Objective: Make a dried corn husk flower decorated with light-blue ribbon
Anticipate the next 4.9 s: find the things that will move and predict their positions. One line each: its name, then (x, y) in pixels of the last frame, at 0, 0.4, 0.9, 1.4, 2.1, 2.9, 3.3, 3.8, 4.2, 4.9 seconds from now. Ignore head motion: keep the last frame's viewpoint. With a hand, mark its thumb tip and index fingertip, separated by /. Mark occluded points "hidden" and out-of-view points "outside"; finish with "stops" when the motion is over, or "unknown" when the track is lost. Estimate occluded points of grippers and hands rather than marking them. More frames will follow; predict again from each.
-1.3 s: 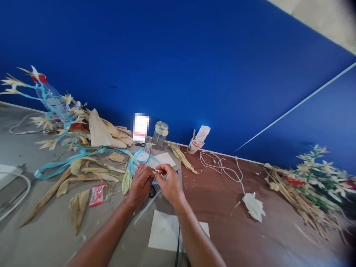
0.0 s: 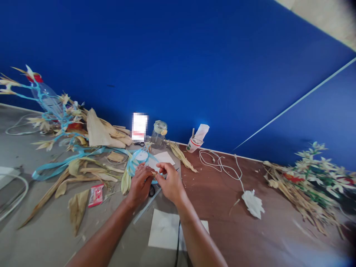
small corn husk flower on a stem: (154, 172) (151, 171) (151, 169) (149, 168) (148, 168) (148, 169) (147, 167) stops
left hand: (153, 174)/(157, 177) (151, 170)/(153, 171) (152, 170)/(152, 170) (150, 169)/(150, 168) (149, 168)/(148, 166) (151, 168)/(149, 167) stops
right hand: (158, 175)/(156, 166) (163, 169)/(163, 163) (163, 167)/(159, 167) (154, 171)/(153, 165) (154, 171)/(151, 172) (154, 172)/(152, 174) (152, 173)/(150, 174) (152, 174)/(150, 175) (152, 174)/(148, 174) (149, 173)/(146, 174)

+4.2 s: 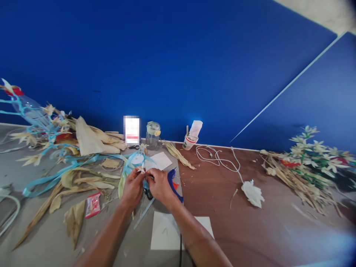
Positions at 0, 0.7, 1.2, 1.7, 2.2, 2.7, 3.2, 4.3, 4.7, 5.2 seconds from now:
small corn husk flower on a stem: (142, 171) (141, 170) (148, 172) (143, 172) (145, 171) (150, 171) (149, 172) (148, 173) (150, 173) (148, 181)
light-blue ribbon strip: (150, 162) (149, 163) (150, 164) (149, 164) (150, 164) (151, 164) (150, 165) (152, 169) (153, 170) (150, 176)
left hand: (146, 170)/(145, 171) (148, 172)/(144, 171) (146, 172)/(146, 168) (143, 169)/(140, 172) (141, 168)/(144, 169) (151, 173)/(152, 172) (151, 174)/(149, 177) (150, 174)/(149, 175) (151, 176)/(151, 176) (144, 179)/(145, 163)
right hand: (148, 177)/(144, 178) (145, 177)/(142, 178) (148, 175)/(150, 178) (144, 178)/(147, 181) (146, 176)/(150, 179) (151, 169)/(155, 172) (149, 171)/(152, 174) (150, 171)/(151, 176) (151, 170)/(151, 175) (151, 187)/(153, 190)

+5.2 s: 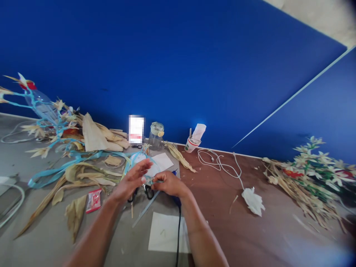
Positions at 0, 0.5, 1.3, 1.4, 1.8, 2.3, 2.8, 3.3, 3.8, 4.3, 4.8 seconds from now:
small corn husk flower on a stem: (149, 180) (151, 186) (153, 188) (153, 187) (152, 187) (156, 186) (157, 184) (156, 183) (157, 181) (156, 179) (157, 172)
light-blue ribbon strip: (151, 176) (154, 179) (157, 184) (157, 184) (157, 185) (158, 181) (160, 176) stops
left hand: (146, 178)/(148, 162) (154, 193)/(154, 183) (157, 193)/(154, 187) (158, 194)/(154, 188) (158, 192)/(154, 188) (158, 190)/(156, 187) (161, 189)/(158, 185) (161, 190)/(159, 182) (159, 183)/(155, 178) (159, 178)/(157, 177) (150, 171)/(152, 166)
right hand: (152, 186)/(154, 189) (152, 196)/(156, 196) (157, 191)/(159, 195) (157, 190)/(158, 193) (157, 190)/(156, 191) (158, 189)/(159, 192) (160, 187)/(160, 191) (160, 188)/(160, 190) (161, 182)/(160, 185) (160, 181)/(157, 182) (162, 173)/(162, 172)

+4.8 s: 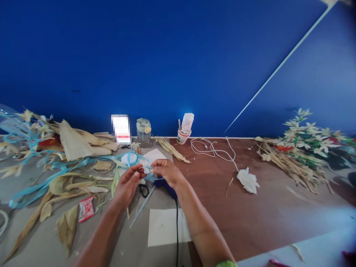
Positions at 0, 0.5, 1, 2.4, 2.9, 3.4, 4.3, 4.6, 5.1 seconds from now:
small corn husk flower on a stem: (146, 171) (140, 171) (139, 171) (137, 172) (137, 172) (138, 170) (135, 171) stops
light-blue ribbon strip: (150, 174) (144, 177) (143, 175) (140, 180) (139, 179) (140, 170) (139, 178) (138, 180) (137, 181)
left hand: (138, 172)/(141, 166) (143, 173)/(142, 170) (141, 171)/(139, 173) (140, 172)/(138, 175) (137, 171)/(136, 173) (140, 172)/(142, 169) (137, 170)/(137, 172) (136, 170)/(136, 176) (136, 170)/(134, 173)
right hand: (151, 170)/(151, 170) (143, 176)/(145, 176) (142, 175)/(141, 177) (139, 174)/(140, 179) (139, 177)/(138, 179) (138, 175)/(141, 176) (137, 175)/(139, 179) (139, 174)/(139, 181) (137, 177)/(137, 182)

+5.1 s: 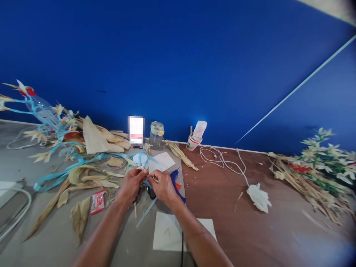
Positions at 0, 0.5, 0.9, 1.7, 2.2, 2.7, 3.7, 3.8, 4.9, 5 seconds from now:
right hand: (148, 177)/(148, 181) (152, 177)/(151, 181) (151, 178)/(153, 180) (149, 177)/(152, 179) (150, 175)/(151, 178) (151, 177)/(153, 176) (150, 178)/(151, 176) (151, 178)/(152, 178) (147, 178)/(150, 179) (148, 179)/(150, 179)

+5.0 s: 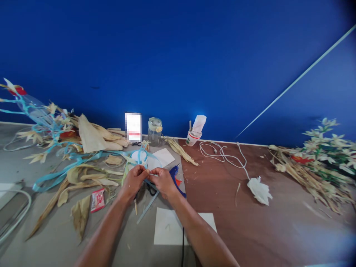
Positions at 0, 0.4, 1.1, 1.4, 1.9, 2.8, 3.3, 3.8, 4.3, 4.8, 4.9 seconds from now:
left hand: (150, 169)/(146, 173) (149, 169)/(147, 171) (147, 169)/(145, 171) (147, 168)/(144, 171) (147, 169)/(146, 171) (145, 169)/(146, 168) (142, 167)/(147, 165) (147, 167)/(148, 167) (145, 166)/(143, 171) (144, 166)/(143, 168) (145, 166)/(145, 168)
right hand: (147, 176)/(149, 176) (147, 178)/(150, 178) (146, 178)/(151, 178) (146, 178)/(149, 179) (147, 178)/(147, 184) (144, 181)/(150, 181) (146, 181)/(151, 180) (147, 175)/(150, 179) (148, 177)/(149, 183) stops

